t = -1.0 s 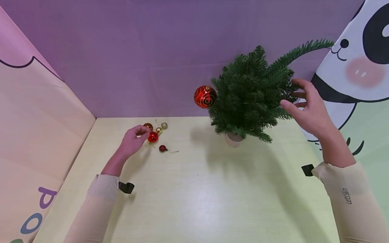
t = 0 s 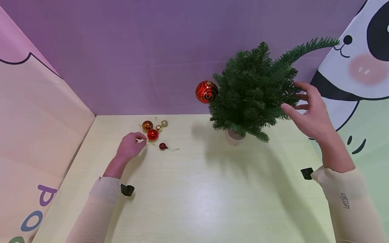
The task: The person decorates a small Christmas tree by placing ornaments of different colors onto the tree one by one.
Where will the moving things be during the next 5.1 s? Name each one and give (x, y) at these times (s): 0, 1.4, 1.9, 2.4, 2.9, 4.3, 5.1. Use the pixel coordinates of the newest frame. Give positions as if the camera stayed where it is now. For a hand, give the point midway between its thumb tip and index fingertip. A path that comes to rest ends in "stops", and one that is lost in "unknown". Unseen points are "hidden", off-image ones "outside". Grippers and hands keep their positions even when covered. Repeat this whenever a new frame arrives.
left hand: (142, 140) (149, 134) (152, 133) (148, 133) (144, 134) (147, 134) (158, 137)
right hand: (281, 94) (278, 100) stops

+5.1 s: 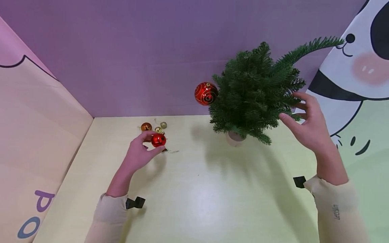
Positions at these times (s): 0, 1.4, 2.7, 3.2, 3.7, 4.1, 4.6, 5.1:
shiny red ball ornament: (159, 140) (166, 142) (159, 126) (156, 114) (166, 107) (174, 107) (183, 107) (187, 105)
left hand: (157, 140) (164, 141) (157, 126) (155, 116) (164, 108) (171, 108) (181, 108) (185, 107)
right hand: (280, 104) (279, 67) (279, 73) stops

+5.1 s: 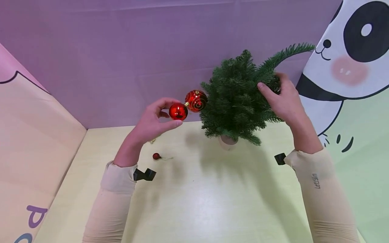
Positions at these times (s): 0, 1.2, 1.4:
shiny red ball ornament: (178, 112) (195, 103) (197, 102)
left hand: (176, 114) (193, 105) (195, 104)

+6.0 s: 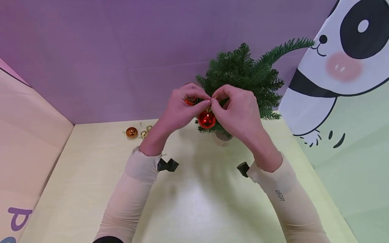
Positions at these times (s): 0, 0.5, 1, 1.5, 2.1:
shiny red ball ornament: (207, 119) (211, 115) (209, 106) (209, 99) (211, 91)
left hand: (205, 103) (203, 97) (202, 89) (205, 82) (206, 76)
right hand: (207, 101) (211, 97) (211, 88) (214, 80) (215, 75)

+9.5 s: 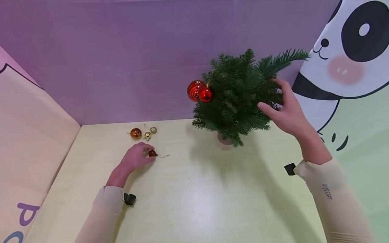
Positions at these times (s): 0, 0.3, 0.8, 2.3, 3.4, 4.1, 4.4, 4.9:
small dark red ball ornament: (152, 153) (152, 156) (154, 160) (160, 165) (172, 170) (178, 169) (179, 170) (183, 171)
left hand: (151, 153) (149, 155) (151, 160) (156, 165) (167, 170) (173, 169) (174, 170) (178, 171)
right hand: (258, 92) (257, 93) (257, 93) (259, 96) (262, 98) (266, 87) (262, 80) (260, 77)

